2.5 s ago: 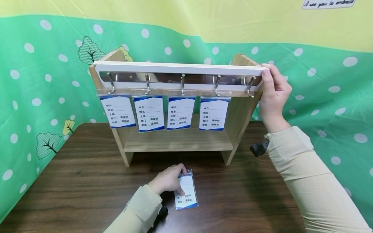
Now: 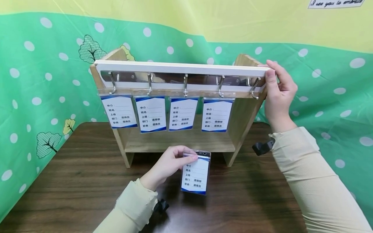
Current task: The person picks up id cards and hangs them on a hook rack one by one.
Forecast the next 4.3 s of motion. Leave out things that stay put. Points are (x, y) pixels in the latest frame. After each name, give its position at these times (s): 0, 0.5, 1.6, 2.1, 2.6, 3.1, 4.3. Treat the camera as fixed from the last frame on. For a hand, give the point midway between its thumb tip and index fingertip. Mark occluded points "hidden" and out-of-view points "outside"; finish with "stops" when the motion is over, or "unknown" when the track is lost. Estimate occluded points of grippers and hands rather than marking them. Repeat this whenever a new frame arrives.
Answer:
blue and white ID card in clear holder: (195, 173) (205, 165) (215, 142) (219, 133) (227, 128) (235, 127) (254, 118)
left hand: (203, 158) (214, 150) (223, 127) (227, 115) (236, 109) (245, 107) (263, 96)

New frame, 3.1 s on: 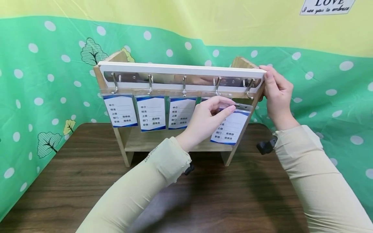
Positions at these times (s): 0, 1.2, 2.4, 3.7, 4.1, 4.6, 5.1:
blue and white ID card in clear holder: (231, 125) (249, 117) (247, 113) (240, 113) stops
left hand: (241, 106) (258, 96) (256, 94) (233, 120) (224, 122) (209, 124) (194, 126)

